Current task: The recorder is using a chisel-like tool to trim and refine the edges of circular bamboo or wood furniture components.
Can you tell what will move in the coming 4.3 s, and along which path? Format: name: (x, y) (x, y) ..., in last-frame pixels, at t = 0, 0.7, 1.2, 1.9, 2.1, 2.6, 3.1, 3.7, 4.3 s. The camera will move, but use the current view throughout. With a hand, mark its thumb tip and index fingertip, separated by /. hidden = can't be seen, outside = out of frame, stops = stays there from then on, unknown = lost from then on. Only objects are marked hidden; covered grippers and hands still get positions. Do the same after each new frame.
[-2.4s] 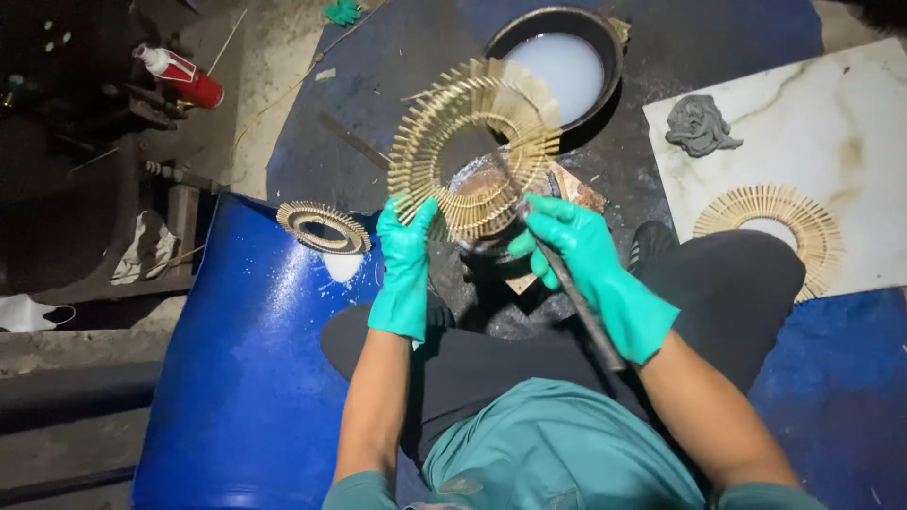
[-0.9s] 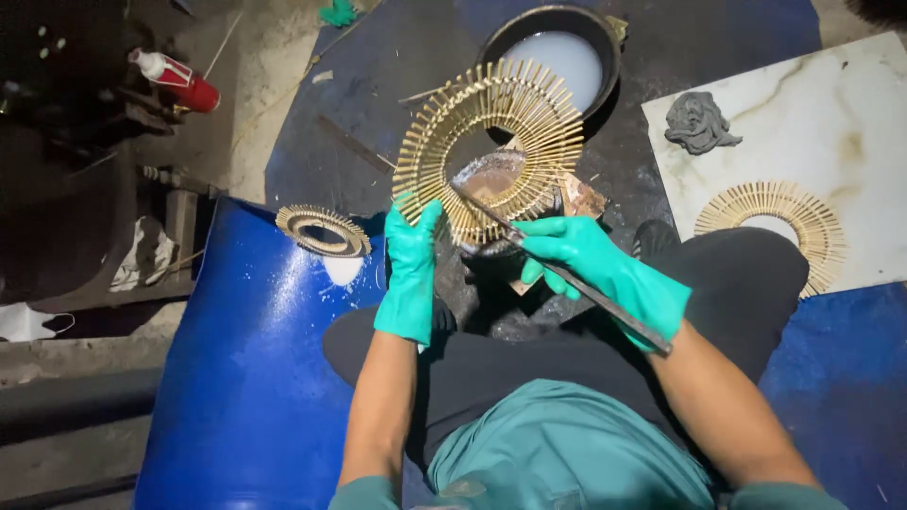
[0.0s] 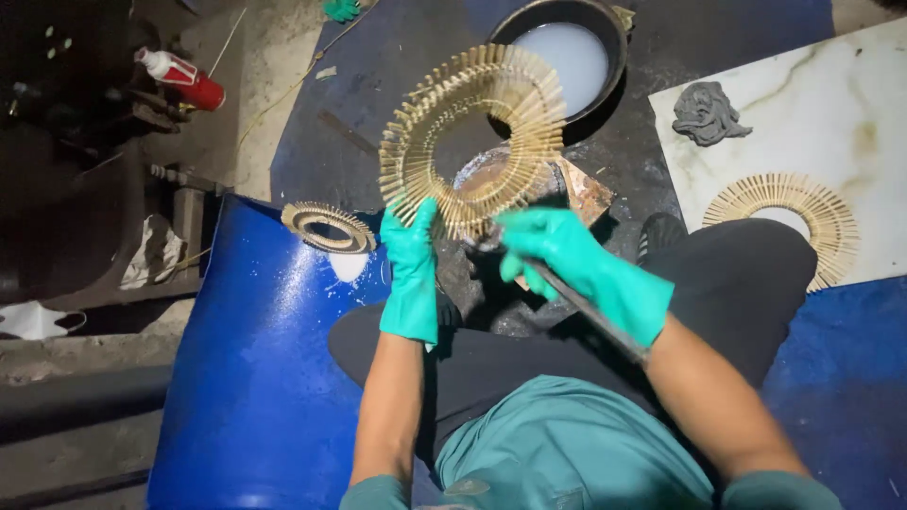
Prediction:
bamboo sunburst ring frame: (472, 142) (481, 150) (480, 152) (479, 148) (477, 150) (499, 161) (474, 153) (478, 152) (485, 153)
long dark metal trimming tool: (553, 279) (559, 271) (556, 262) (562, 279) (551, 248) (556, 265) (547, 279) (558, 271) (548, 271)
left hand: (429, 204)/(414, 190) (431, 208)/(418, 193) (435, 210)/(422, 187) (430, 213)/(416, 199) (430, 214)/(416, 196) (445, 213)/(433, 192) (430, 213)/(414, 196) (430, 213)/(416, 196) (435, 211)/(421, 191)
right hand: (515, 227)/(503, 216) (523, 231)/(513, 229) (524, 222)/(510, 214) (520, 228)/(511, 237) (524, 230)/(515, 218) (525, 233)/(511, 224) stops

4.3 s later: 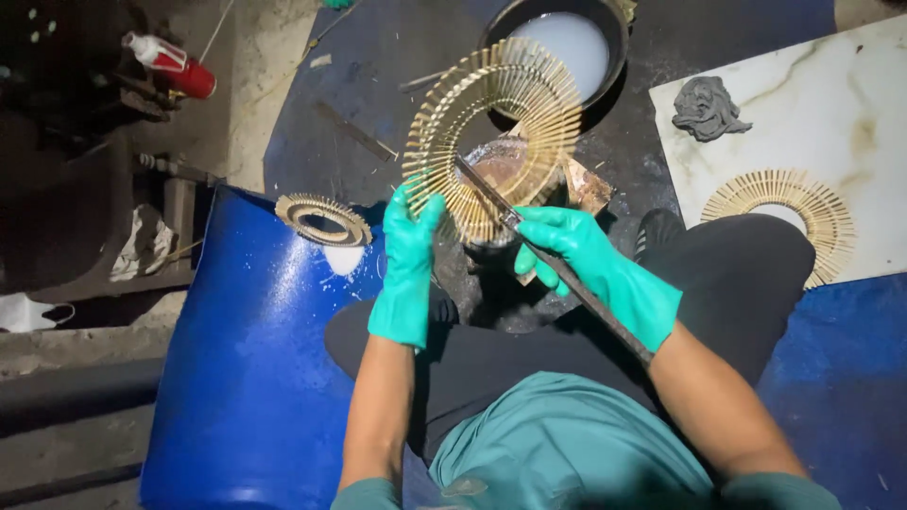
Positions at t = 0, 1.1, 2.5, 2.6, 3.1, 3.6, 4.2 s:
long dark metal trimming tool: (556, 262) (569, 261) (572, 270) (560, 257) (564, 280) (562, 258) (570, 269)

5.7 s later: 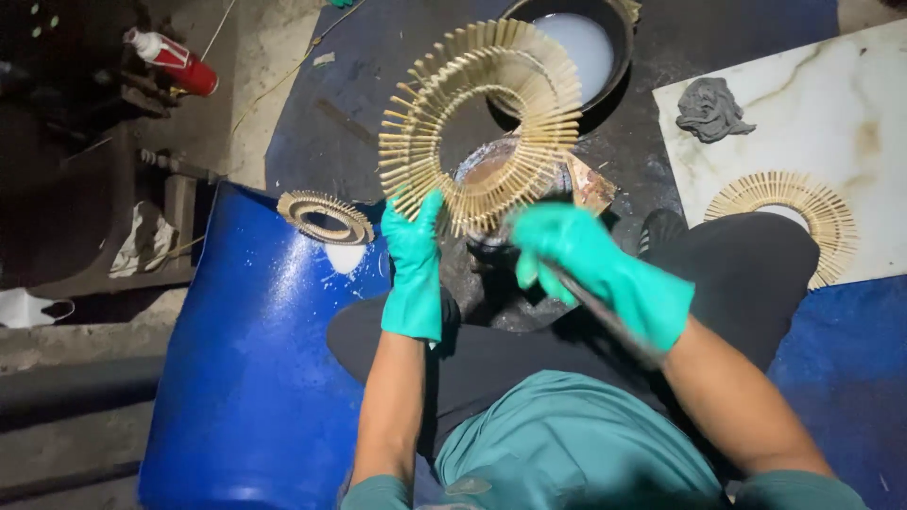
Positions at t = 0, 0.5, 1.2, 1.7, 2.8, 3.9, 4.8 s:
bamboo sunburst ring frame: (480, 127) (490, 136) (479, 133) (497, 146) (503, 149) (475, 153) (493, 163)
long dark metal trimming tool: (570, 283) (562, 259) (565, 272) (560, 266) (572, 263) (568, 270) (585, 291)
left hand: (434, 199)/(418, 183) (439, 200)/(427, 182) (429, 201)/(414, 186) (437, 200)/(423, 184) (454, 210)/(435, 186) (434, 209)/(419, 195) (439, 215)/(424, 198)
right hand: (529, 224)/(516, 216) (529, 227)/(517, 218) (522, 230)/(510, 227) (531, 227)/(516, 214) (532, 219)/(517, 209) (526, 220)/(514, 216) (534, 240)/(525, 245)

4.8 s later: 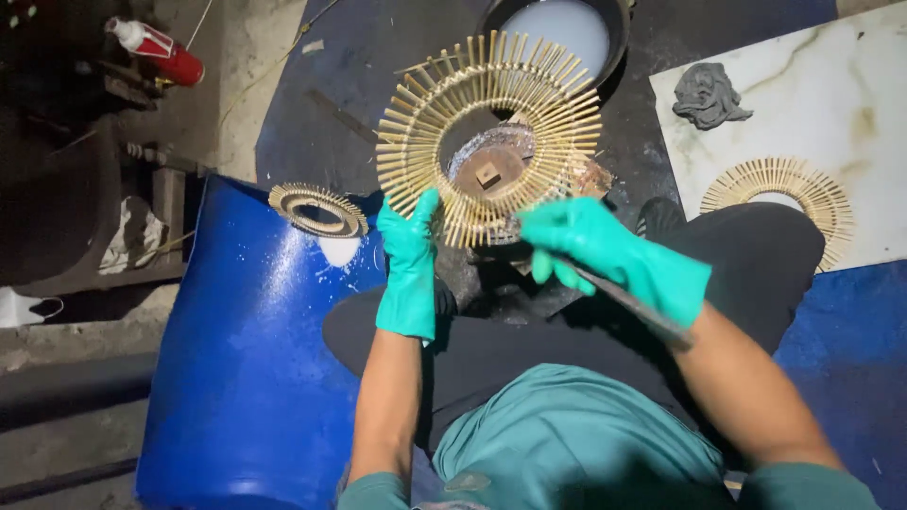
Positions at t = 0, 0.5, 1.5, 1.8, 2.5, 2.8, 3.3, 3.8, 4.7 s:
bamboo sunburst ring frame: (488, 139) (490, 140) (495, 195) (491, 192) (496, 200) (492, 200) (492, 191) (503, 214) (506, 203)
long dark metal trimming tool: (584, 273) (575, 260) (575, 183) (568, 171) (609, 201) hidden hidden hidden hidden
left hand: (431, 194)/(415, 176) (432, 196)/(414, 176) (454, 233)/(439, 218) (456, 237)/(447, 225) (455, 218)/(446, 204) (458, 205)/(446, 192) (452, 171)/(456, 177) (472, 202)/(471, 199) (466, 219)/(468, 203)
right hand: (532, 222)/(522, 227) (536, 224)/(521, 222) (547, 185)/(554, 187) (538, 171)/(546, 173) (597, 200)/(617, 199) (570, 156)/(584, 161) (487, 167)/(506, 165) (508, 152)/(531, 158) (507, 109)/(522, 113)

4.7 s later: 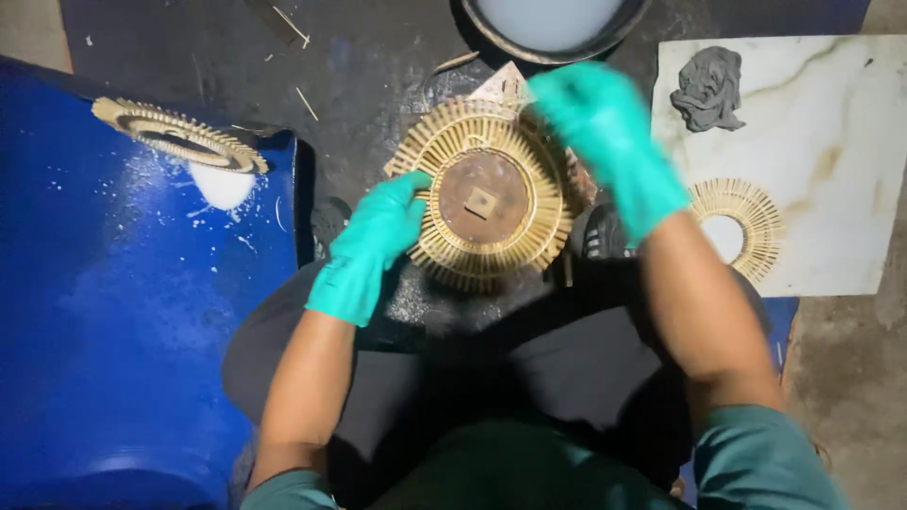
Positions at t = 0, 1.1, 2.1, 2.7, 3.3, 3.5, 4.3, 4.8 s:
bamboo sunburst ring frame: (479, 194) (491, 192) (488, 179) (479, 182) (478, 181) (478, 178) (465, 185) (464, 163)
left hand: (425, 205)/(426, 175) (442, 188)/(437, 156) (428, 188)/(428, 156) (443, 194)/(432, 144) (410, 179)/(412, 158) (410, 171)/(417, 148) (442, 215)/(419, 159) (455, 242)/(478, 201)
right hand: (533, 98)/(544, 100) (533, 114)/(561, 129) (557, 74)/(572, 106) (483, 142)/(515, 144) (580, 61)/(578, 87) (644, 51)/(628, 81) (527, 121)/(550, 129) (635, 76)/(643, 98)

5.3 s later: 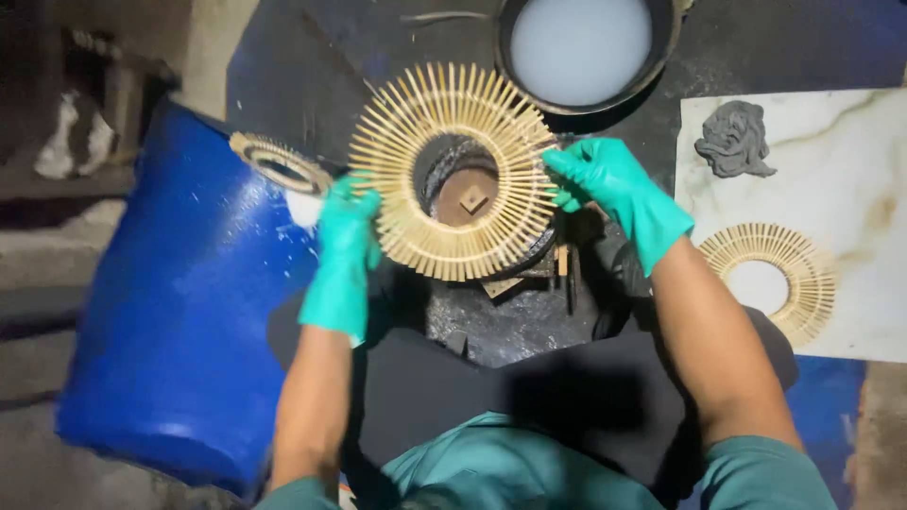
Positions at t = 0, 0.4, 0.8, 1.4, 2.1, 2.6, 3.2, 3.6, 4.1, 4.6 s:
bamboo sunburst ring frame: (453, 173) (477, 187) (474, 190) (470, 188) (466, 172) (465, 185) (454, 180) (474, 194) (476, 183) (474, 183)
long dark metal trimming tool: (567, 241) (567, 241) (567, 241) (567, 241) (567, 241) (567, 241) (567, 241) (567, 241) (558, 205) (572, 218)
round brown wooden disc with square block: (469, 200) (469, 200) (469, 200) (472, 191) (472, 170) (468, 181) (452, 191) (466, 199) (471, 183) (472, 181)
left hand: (379, 195)/(370, 172) (414, 205)/(408, 189) (496, 237)/(494, 164) (470, 235)/(503, 169) (477, 218)/(486, 145) (463, 198)/(471, 175) (345, 165)/(383, 162) (418, 186)/(403, 177) (487, 224)/(451, 166) (477, 220)/(465, 157)
right hand: (549, 155)/(552, 160) (544, 169)/(566, 181) (542, 171)/(567, 183) (543, 189)/(567, 189) (569, 152)/(594, 158) (579, 145)/(599, 152) (552, 154)/(535, 171) (546, 178)/(544, 189) (550, 217)/(599, 199) (565, 212)/(574, 206)

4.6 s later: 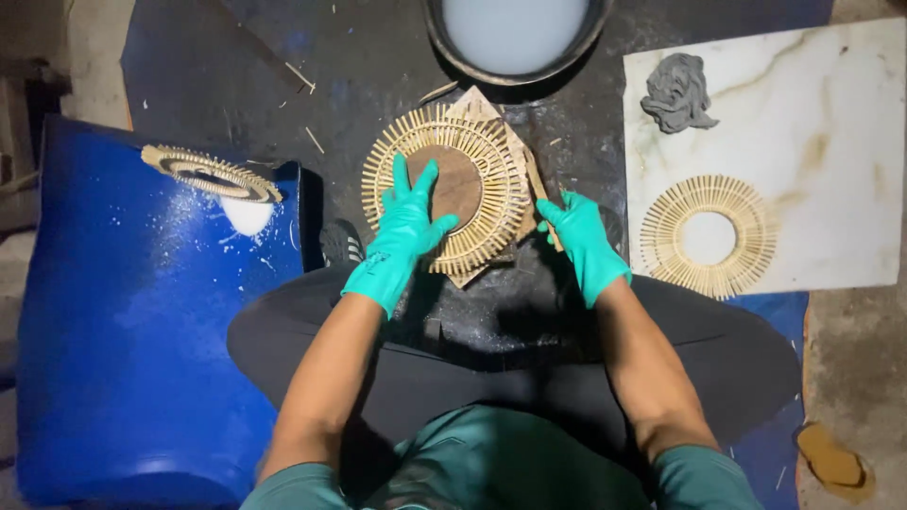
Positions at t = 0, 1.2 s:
long dark metal trimming tool: (547, 213) (600, 228)
left hand: (454, 225)/(433, 163) (465, 194)/(460, 188)
right hand: (540, 205)/(548, 197) (583, 209)/(560, 204)

